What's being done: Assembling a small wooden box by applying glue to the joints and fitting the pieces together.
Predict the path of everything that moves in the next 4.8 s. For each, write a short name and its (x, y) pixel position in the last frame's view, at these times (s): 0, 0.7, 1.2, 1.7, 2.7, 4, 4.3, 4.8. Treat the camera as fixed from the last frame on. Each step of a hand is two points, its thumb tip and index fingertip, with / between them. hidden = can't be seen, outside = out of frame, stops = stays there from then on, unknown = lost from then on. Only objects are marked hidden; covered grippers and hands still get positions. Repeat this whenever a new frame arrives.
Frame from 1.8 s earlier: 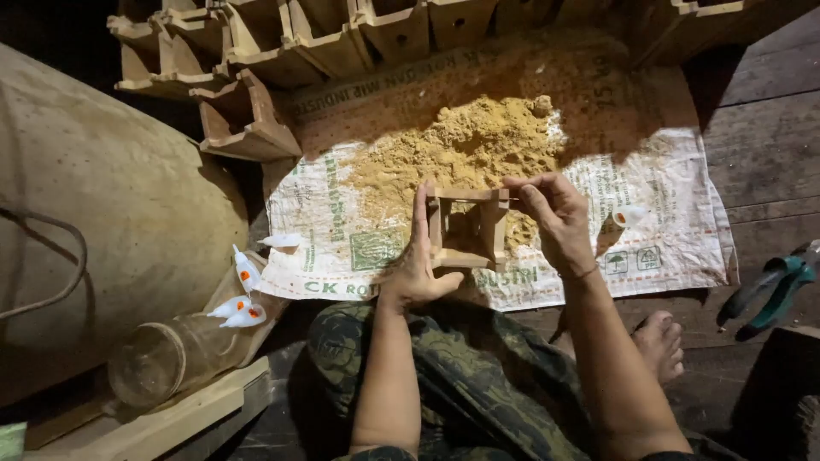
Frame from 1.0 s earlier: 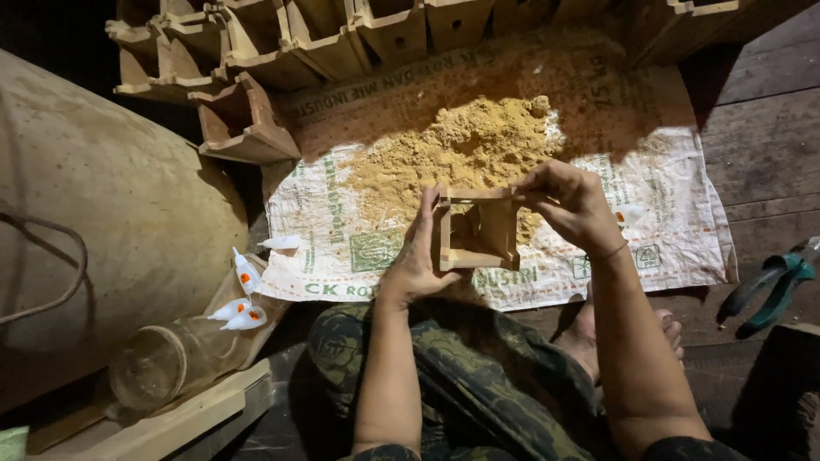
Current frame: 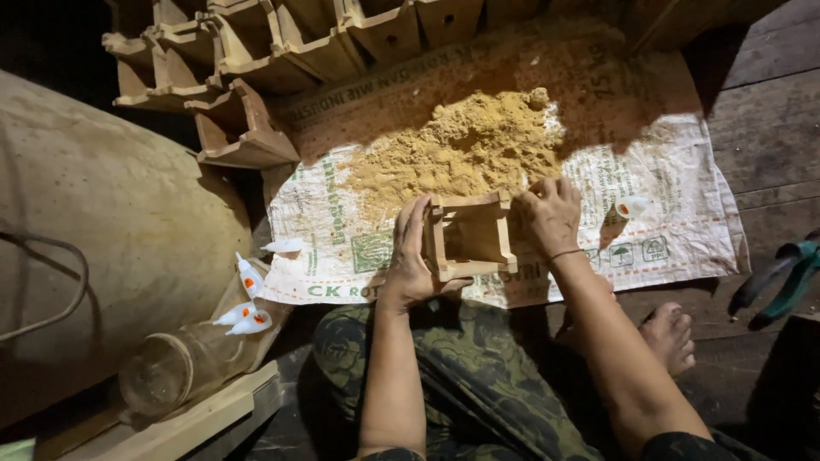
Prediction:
light wooden box: (471, 237) (470, 242) (471, 239) (474, 234) (427, 209) stops
left hand: (474, 285)/(430, 197) (475, 277)/(440, 194) (466, 268)/(441, 194) (476, 277)/(439, 193) (446, 254)/(377, 188) (447, 254)/(382, 182) stops
right hand: (525, 201)/(526, 199) (475, 208)/(471, 206) (460, 202)/(466, 200) (468, 189)/(465, 181) (550, 216)/(540, 216) (479, 225)/(480, 220) (478, 226)/(477, 212) (528, 216)/(524, 220)

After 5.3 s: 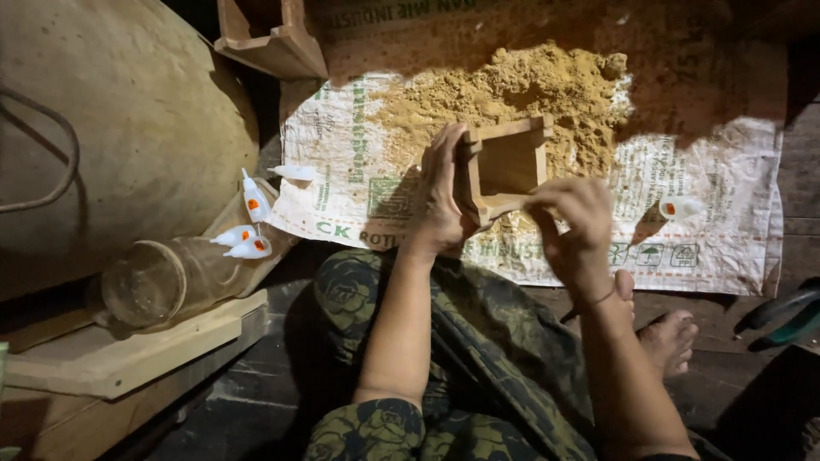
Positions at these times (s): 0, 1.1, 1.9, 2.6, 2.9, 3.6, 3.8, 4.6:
light wooden box: (506, 169) (508, 173) (485, 159) (477, 153) stops
small white glue bottle: (682, 207) (682, 207) (682, 207) (647, 188) (598, 193) (567, 203) stops
left hand: (506, 208)/(457, 125) (510, 212)/(459, 126) (490, 215)/(432, 126) (487, 214)/(423, 128) (486, 211)/(425, 125) stops
right hand: (527, 203)/(526, 204) (520, 210)/(496, 212) (708, 206)/(711, 178) (626, 188)/(640, 169) (584, 200)/(604, 180) (572, 203)/(573, 190) (566, 203)/(568, 194) (559, 206)/(563, 197)

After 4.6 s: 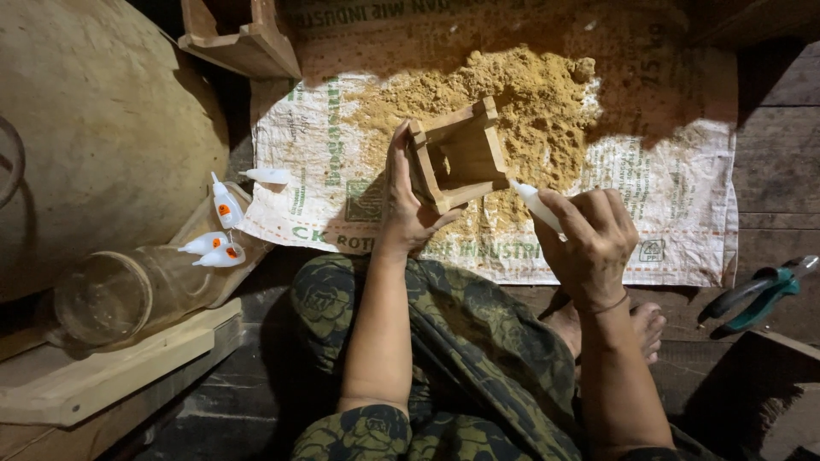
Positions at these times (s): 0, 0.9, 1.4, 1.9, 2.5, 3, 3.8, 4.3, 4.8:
light wooden box: (457, 155) (467, 163) (476, 170) (477, 172) (477, 170) (479, 171) (482, 173) (475, 180) (479, 187)
small white glue bottle: (539, 205) (570, 186) (558, 158) (544, 153) (544, 153) (549, 154) (513, 155) (506, 155) (501, 153)
left hand: (468, 212)/(407, 125) (471, 221)/(414, 121) (478, 227)/(423, 123) (478, 228)/(428, 126) (476, 227)/(423, 126) (479, 226)/(429, 127) (494, 217)/(437, 124) (499, 227)/(435, 129) (503, 232)/(454, 134)
right hand: (536, 205)/(540, 196) (565, 187)/(576, 175) (552, 158)/(564, 147) (540, 158)/(549, 148) (542, 155)/(551, 149) (549, 153)/(557, 147) (512, 156)/(524, 141) (503, 156)/(509, 140) (506, 152)/(514, 149)

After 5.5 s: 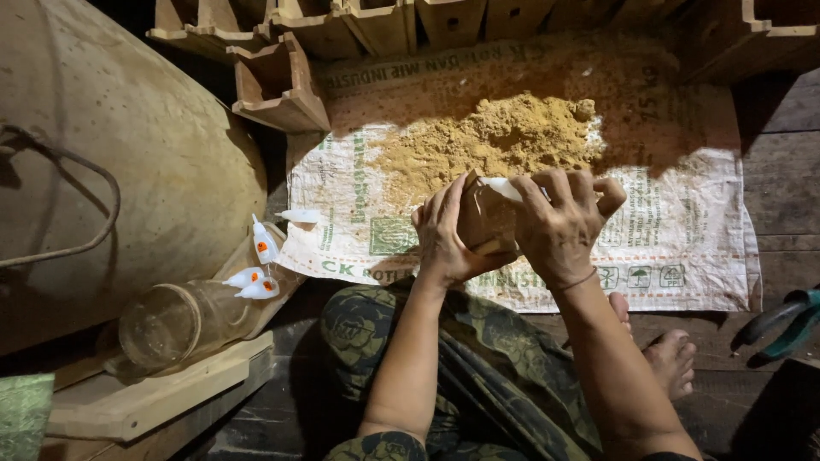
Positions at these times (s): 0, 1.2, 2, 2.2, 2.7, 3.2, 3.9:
light wooden box: (487, 218) (476, 189) (444, 178) (436, 182) (416, 198) (397, 195) (457, 215)
small white glue bottle: (506, 188) (504, 237) (616, 198) (642, 218) (650, 226) stops
left hand: (510, 255)/(465, 172) (479, 219)/(429, 166) (460, 215)/(381, 170) (451, 215)/(378, 172) (357, 217)/(378, 193) (349, 214)/(371, 182) (432, 230)/(404, 167)
right hand: (520, 189)/(518, 184) (509, 237)/(512, 230) (612, 205)/(625, 193) (645, 225)/(658, 216) (632, 244)/(679, 210) (648, 225)/(720, 217) (483, 235)/(499, 202)

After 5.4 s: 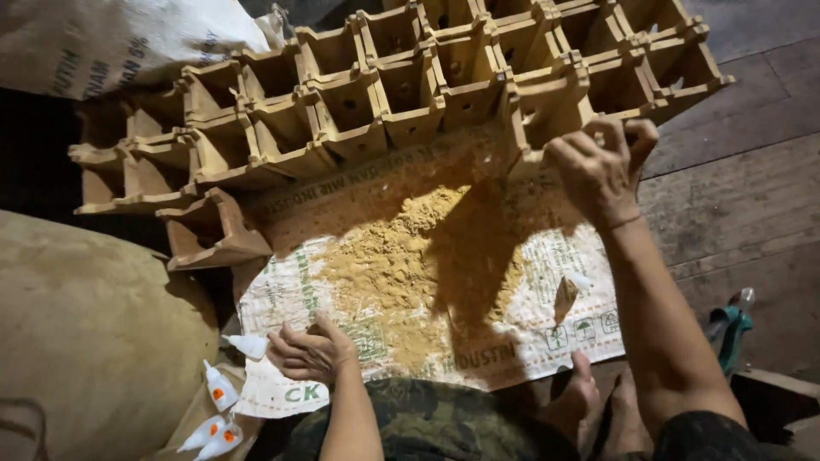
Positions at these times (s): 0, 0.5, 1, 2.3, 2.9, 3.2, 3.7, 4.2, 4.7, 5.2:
reddish-brown wooden box: (213, 232) (213, 232) (213, 232) (220, 238) (370, 317) (388, 330) (380, 325) (386, 330) (399, 330) (397, 328)
left hand: (319, 311)/(285, 325) (322, 303)/(290, 316) (323, 301)/(287, 315) (317, 315)/(274, 325) (315, 327)/(273, 337) (318, 339)/(325, 326) (403, 365)/(376, 344) (372, 337)/(368, 353) (365, 323)/(367, 351) (361, 319)/(351, 353)
right hand: (550, 140)/(552, 150) (552, 122)/(549, 132) (557, 121)/(550, 129) (244, 261)/(234, 259) (384, 350)/(373, 346) (393, 378)/(378, 349) (415, 357)/(395, 326) (442, 320)/(429, 307) (444, 311)/(438, 301) (570, 170)/(541, 125)

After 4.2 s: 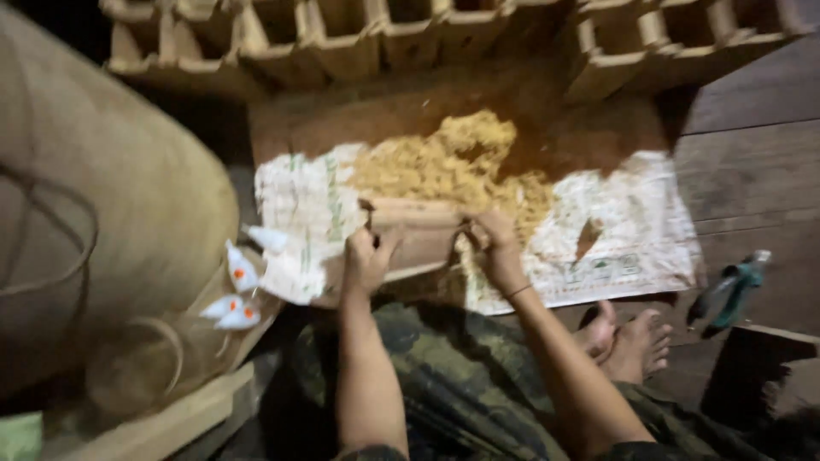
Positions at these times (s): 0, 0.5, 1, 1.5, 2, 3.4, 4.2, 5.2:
light wooden box: (607, 54) (607, 54) (619, 36) (554, 65) (623, 35) (573, 83) stops
reddish-brown wooden box: (413, 236) (424, 238) (428, 227) (411, 237) (424, 227) stops
left hand: (403, 234)/(395, 250) (395, 222)/(392, 250) (398, 210)/(382, 242) (370, 227)/(379, 240) (386, 214)/(385, 243) (392, 214)/(395, 239) (398, 213)/(405, 235) (399, 213)/(399, 240)
right hand: (472, 230)/(462, 214) (475, 222)/(469, 212) (622, 102)/(606, 46) (513, 115)/(512, 115) (612, 70)/(609, 47) (486, 193)/(479, 195) (469, 220)/(475, 203) (478, 214)/(478, 185)

